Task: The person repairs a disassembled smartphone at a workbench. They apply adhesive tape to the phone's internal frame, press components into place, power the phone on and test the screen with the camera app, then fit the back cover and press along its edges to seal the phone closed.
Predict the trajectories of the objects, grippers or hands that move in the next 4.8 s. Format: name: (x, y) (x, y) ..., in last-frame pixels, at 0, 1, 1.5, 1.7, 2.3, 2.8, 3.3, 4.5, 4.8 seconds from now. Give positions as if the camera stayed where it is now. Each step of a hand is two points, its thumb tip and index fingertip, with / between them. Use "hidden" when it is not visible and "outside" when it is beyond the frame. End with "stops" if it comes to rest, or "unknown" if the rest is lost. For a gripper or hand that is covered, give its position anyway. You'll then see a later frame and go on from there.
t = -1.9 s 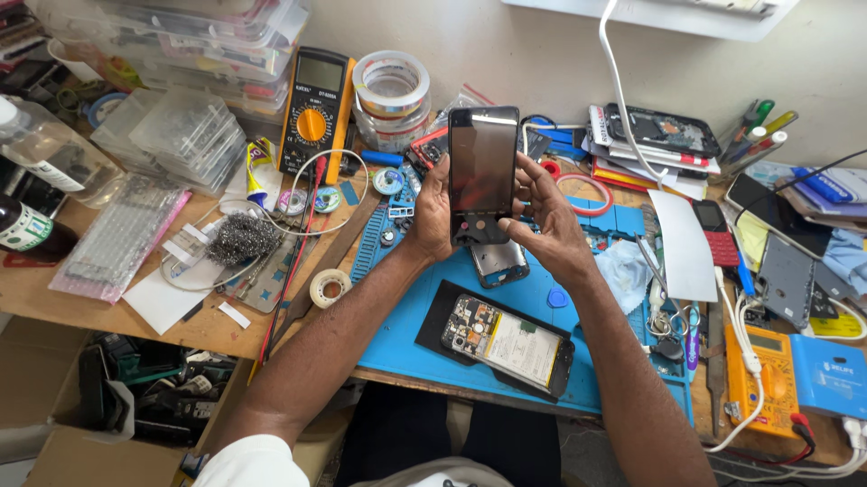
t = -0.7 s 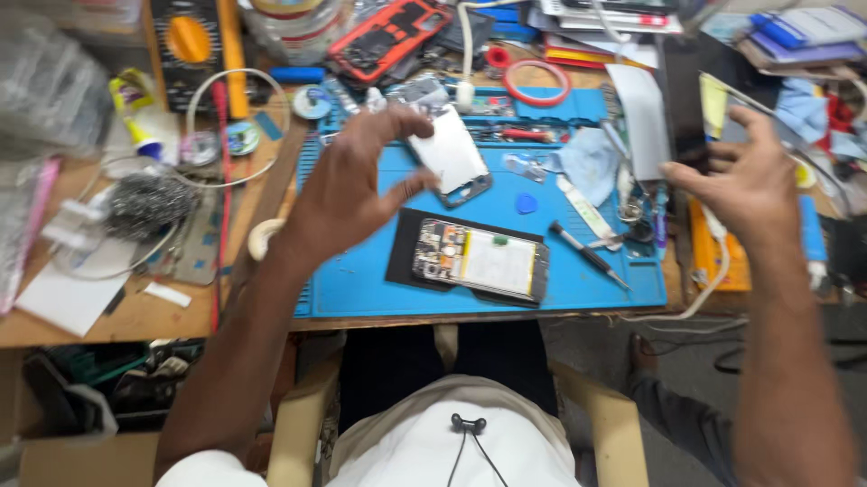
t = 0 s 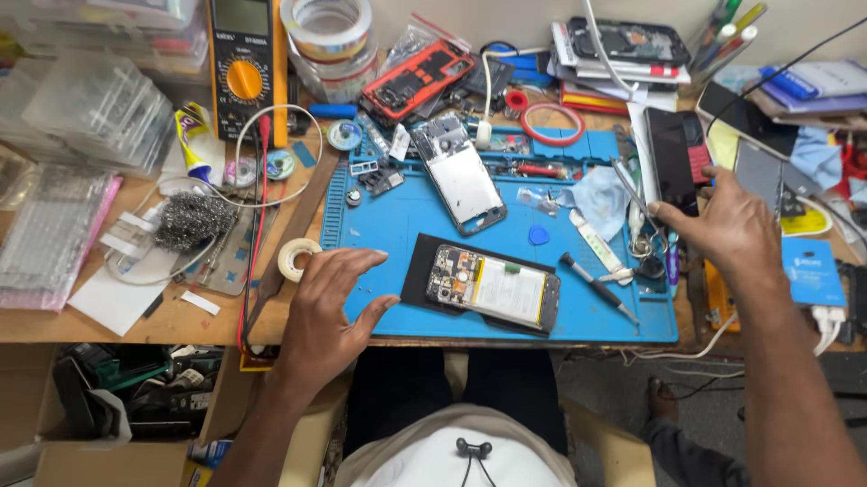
black and silver phone inner frame: (458, 173) (556, 185) (534, 192) (517, 194) (496, 286) (479, 292) (510, 275) (504, 264) (504, 264)
left hand: (394, 299)/(381, 256) (430, 263)/(418, 216) (516, 231)/(519, 204) (510, 230)/(513, 215) (418, 290)/(427, 233) (438, 308)/(450, 262) (471, 239)/(473, 228) (471, 225)/(477, 223) (471, 222)/(476, 223)
right hand: (653, 212)/(711, 170) (618, 195)/(552, 190) (509, 258)/(562, 185) (508, 257)/(551, 188) (556, 330)/(546, 263) (545, 331)/(532, 264) (565, 274)/(550, 249) (542, 258)/(537, 242) (543, 255)/(537, 235)

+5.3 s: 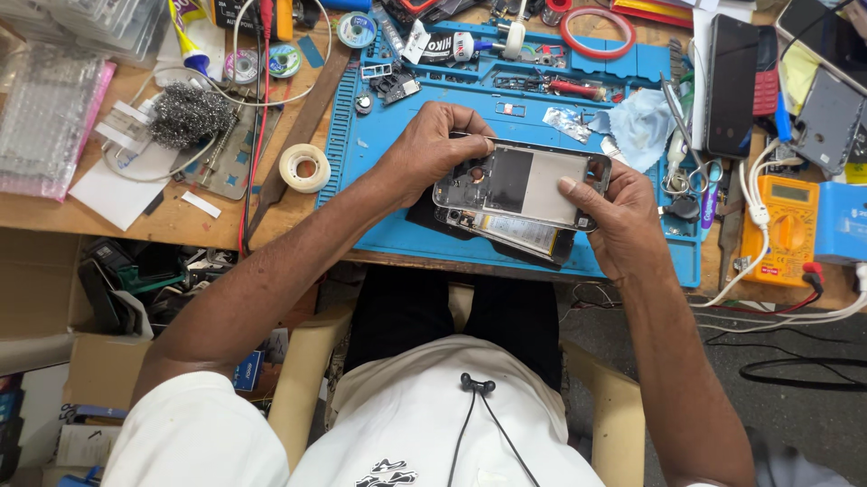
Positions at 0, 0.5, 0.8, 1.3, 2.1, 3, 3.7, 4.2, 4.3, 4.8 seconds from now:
black and silver phone inner frame: (522, 183) (525, 177) (527, 171) (531, 186) (509, 215) (519, 208) (525, 180) (597, 131) (599, 130) (508, 170)
opened phone body with exposed battery: (507, 230) (507, 230) (507, 230) (507, 230) (507, 230) (509, 225) (512, 196) (472, 187) (464, 185) (482, 184)
left hand: (492, 147)/(494, 150) (486, 175)/(491, 142) (478, 168)/(478, 140) (448, 213)/(482, 130) (441, 230)/(459, 163) (434, 232)/(427, 187) (502, 203)/(453, 138) (432, 180)/(466, 137) (420, 177)/(468, 138) (448, 169)/(500, 142)
right hand: (567, 185)/(567, 161) (569, 184)/(568, 160) (609, 172)/(567, 167) (556, 247)/(568, 202) (531, 269)/(539, 220) (549, 256)/(549, 199) (551, 229)/(556, 179) (662, 163)/(596, 149) (661, 165)/(596, 149) (508, 228)/(526, 166)

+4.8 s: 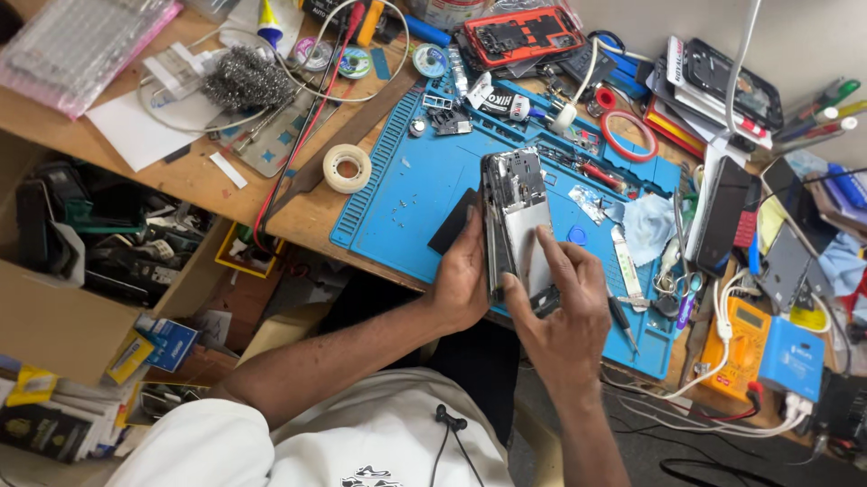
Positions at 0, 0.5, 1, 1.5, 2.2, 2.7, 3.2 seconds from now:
black and silver phone inner frame: (524, 227) (519, 231) (528, 251) (535, 254) (560, 248) (543, 235) (550, 181)
opened phone body with exposed battery: (499, 233) (498, 236) (525, 253) (539, 256) (569, 252) (558, 239) (559, 184)
left hand: (468, 210)/(521, 200) (476, 209)/(534, 208) (500, 219)/(526, 207) (512, 196)/(535, 206) (558, 179)/(568, 197) (564, 213)/(561, 204) (532, 163)/(534, 167)
right hand: (512, 280)/(545, 230) (493, 284)/(531, 234) (562, 243)/(585, 209) (571, 209)/(571, 204) (603, 211)/(607, 201) (566, 230)/(578, 212) (561, 203)/(562, 194)

